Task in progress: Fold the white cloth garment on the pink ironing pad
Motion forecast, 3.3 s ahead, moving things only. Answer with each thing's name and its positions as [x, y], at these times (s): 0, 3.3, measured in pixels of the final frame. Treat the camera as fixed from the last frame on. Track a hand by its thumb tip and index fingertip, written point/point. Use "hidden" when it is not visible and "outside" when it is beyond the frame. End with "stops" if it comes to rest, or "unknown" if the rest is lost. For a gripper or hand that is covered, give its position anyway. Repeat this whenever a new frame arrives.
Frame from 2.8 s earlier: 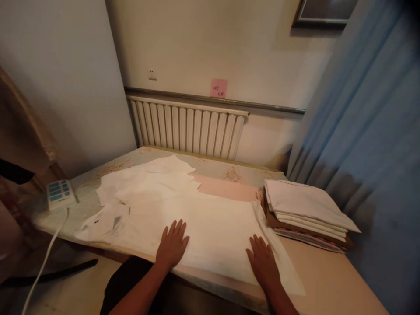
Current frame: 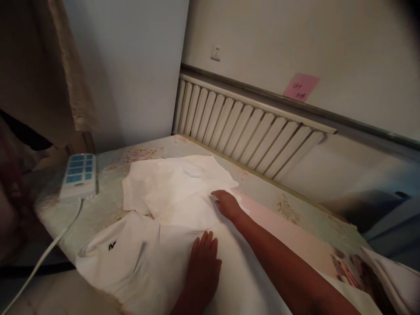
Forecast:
white garment with black logo: [220, 258] [221, 278]
left hand: [215, 258]/[218, 240] [200, 238]/[197, 228]
right hand: [217, 201]/[212, 194] [259, 252]/[252, 245]

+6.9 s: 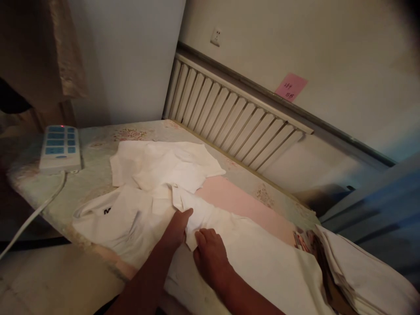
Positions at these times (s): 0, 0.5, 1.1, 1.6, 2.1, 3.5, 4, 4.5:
white garment with black logo: [210, 245] [204, 248] [204, 246] [206, 247] [216, 256] [243, 280] [242, 281] [256, 285]
right hand: [201, 250]/[193, 239] [212, 235]/[202, 227] [196, 228]/[194, 214] [191, 218]/[189, 205] [208, 268]/[207, 246] outside/[253, 307] outside/[253, 307] outside/[253, 306]

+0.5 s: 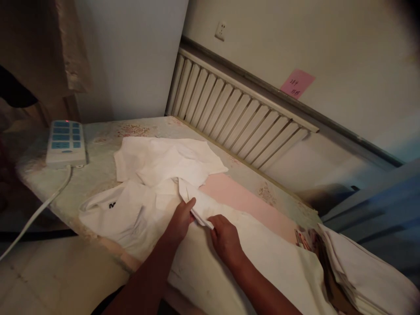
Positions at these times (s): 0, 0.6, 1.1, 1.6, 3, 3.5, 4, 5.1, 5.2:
white garment with black logo: [207, 243] [207, 241] [209, 242] [218, 251] [244, 276] [244, 277] [257, 280] [281, 293] [282, 293]
left hand: [198, 198]/[200, 196] [186, 201]/[180, 187] [195, 208]/[196, 203] [198, 217]/[197, 204] unknown
right hand: [214, 231]/[205, 223] [199, 224]/[197, 210] [194, 214]/[192, 201] [210, 263]/[210, 241] outside/[254, 302] outside/[254, 302] outside/[255, 300] outside/[268, 311] outside/[269, 313]

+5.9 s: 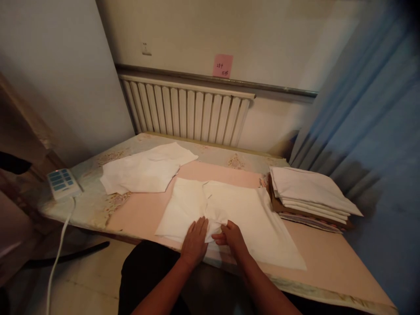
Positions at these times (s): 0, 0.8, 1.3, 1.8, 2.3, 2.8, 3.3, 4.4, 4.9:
left hand: [201, 240]/[208, 220] [211, 247]/[213, 225] [211, 248]/[214, 228] [206, 251]/[212, 231] [180, 218]/[175, 207] [172, 198]/[171, 199] unknown
right hand: [220, 226]/[218, 226] [218, 241]/[217, 239] [230, 233]/[227, 229] [208, 229]/[205, 219] [208, 230]/[208, 218] stops

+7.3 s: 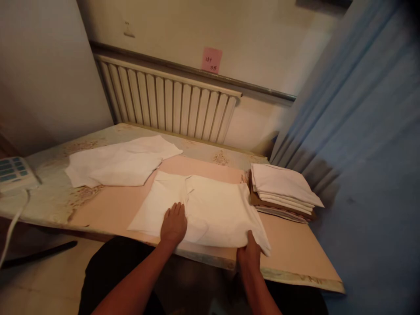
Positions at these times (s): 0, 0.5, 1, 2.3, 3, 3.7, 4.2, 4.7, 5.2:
white garment with black logo: [200, 211] [180, 205] [176, 207] hidden [175, 209] [172, 210] stops
left hand: [183, 216]/[184, 205] [176, 208]/[179, 203] [149, 209]/[151, 209] unknown
right hand: [242, 237]/[246, 232] [193, 199]/[192, 196] [164, 245]/[165, 226] [213, 217]/[213, 210] [177, 231]/[173, 218] [184, 222]/[181, 217] [184, 183]/[179, 180] [177, 172]/[175, 172] [182, 202]/[179, 194]

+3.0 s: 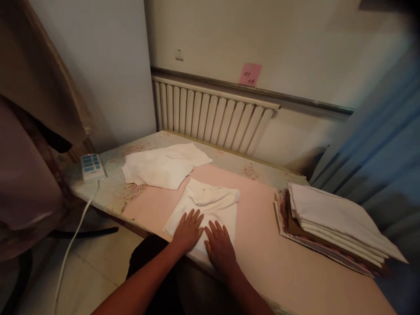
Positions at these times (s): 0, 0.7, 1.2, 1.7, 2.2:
left hand: [201, 228]/[203, 216] [208, 221]/[210, 222] [205, 221]/[210, 221] [204, 221]/[211, 221] [207, 215]/[210, 206]
right hand: [207, 241]/[204, 227] [215, 233]/[212, 227] [216, 192]/[210, 188] [209, 180]/[207, 180] [213, 211]/[210, 203]

